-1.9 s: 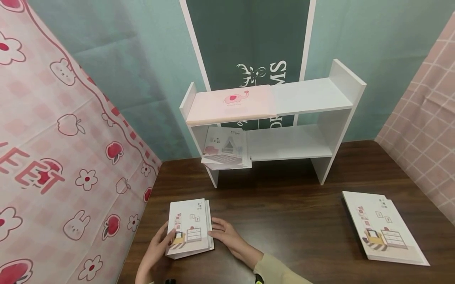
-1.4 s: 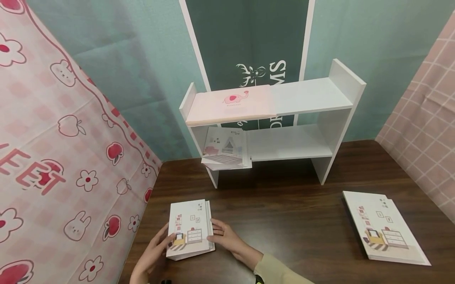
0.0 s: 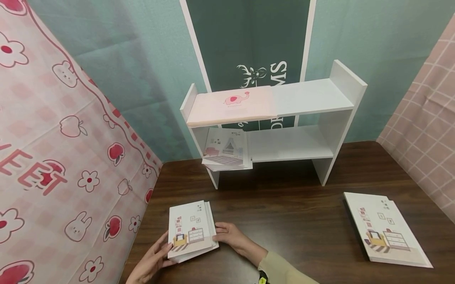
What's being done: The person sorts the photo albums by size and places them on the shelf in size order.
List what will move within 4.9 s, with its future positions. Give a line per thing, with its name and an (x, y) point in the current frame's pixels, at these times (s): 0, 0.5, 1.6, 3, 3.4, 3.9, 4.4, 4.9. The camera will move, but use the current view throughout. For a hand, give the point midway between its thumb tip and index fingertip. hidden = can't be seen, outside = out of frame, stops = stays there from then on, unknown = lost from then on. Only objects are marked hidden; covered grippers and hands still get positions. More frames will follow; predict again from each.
stack of small white illustrated photo albums: (192, 230) (192, 230) (193, 229) (196, 224) (196, 223) stops

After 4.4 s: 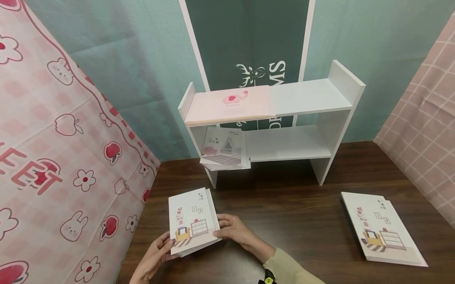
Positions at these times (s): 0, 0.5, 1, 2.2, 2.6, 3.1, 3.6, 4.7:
right hand: (216, 229) (218, 228) (219, 227) (221, 226) (223, 225) (225, 224) stops

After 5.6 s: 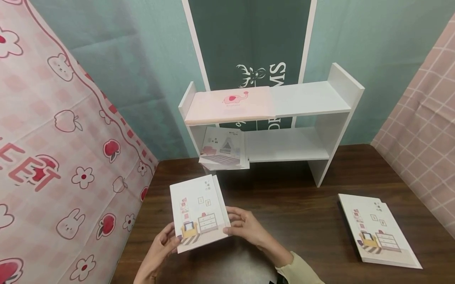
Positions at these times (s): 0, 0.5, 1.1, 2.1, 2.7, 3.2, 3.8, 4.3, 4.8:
stack of small white illustrated photo albums: (199, 213) (200, 212) (201, 212) (205, 209) (208, 207) (210, 206) (213, 205) (216, 204) (219, 202)
left hand: (184, 231) (184, 232) (186, 230) (189, 228) (193, 226) (195, 224) (199, 224) (202, 222) (204, 221)
right hand: (227, 222) (228, 222) (230, 221) (234, 218) (237, 217) (240, 216) (243, 215) (247, 215) (249, 214)

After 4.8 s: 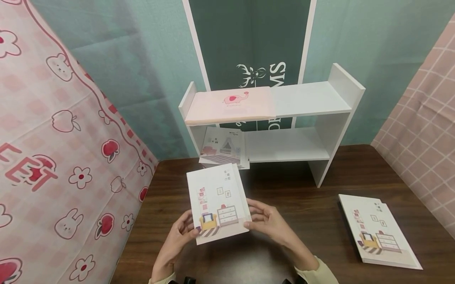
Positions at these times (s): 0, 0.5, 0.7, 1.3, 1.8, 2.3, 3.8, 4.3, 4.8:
stack of small white illustrated photo albums: (218, 203) (222, 201) (224, 201) (226, 200) (228, 200) (232, 198) (240, 195) (244, 194) (247, 193)
left hand: (204, 222) (207, 220) (208, 219) (210, 219) (213, 217) (217, 216) (226, 212) (228, 211) (231, 209)
right hand: (249, 214) (252, 213) (254, 212) (256, 213) (259, 212) (263, 210) (272, 208) (275, 208) (278, 206)

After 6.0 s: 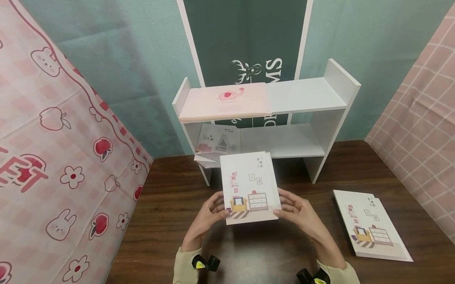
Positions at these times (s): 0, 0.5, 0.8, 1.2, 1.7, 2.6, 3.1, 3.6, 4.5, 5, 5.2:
stack of small white illustrated photo albums: (250, 188) (251, 188) (252, 188) (254, 187) (256, 186) (258, 185) (260, 183) (260, 181) (262, 179) stops
left hand: (234, 204) (235, 203) (236, 203) (238, 202) (240, 201) (243, 199) (244, 197) (244, 196) (246, 193) stops

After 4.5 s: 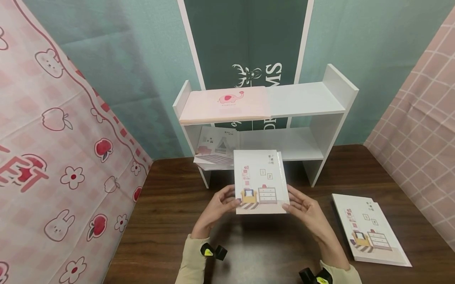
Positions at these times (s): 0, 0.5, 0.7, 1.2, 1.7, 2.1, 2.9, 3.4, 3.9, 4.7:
stack of small white illustrated photo albums: (261, 182) (261, 180) (261, 180) (261, 179) (261, 177) (260, 176) (260, 173) (260, 172) stops
left hand: (245, 196) (245, 194) (245, 194) (245, 192) (245, 190) (245, 189) (244, 186) (244, 184) (243, 182) (243, 179)
right hand: (290, 197) (291, 195) (291, 195) (291, 193) (291, 192) (291, 190) (290, 187) (290, 186) stops

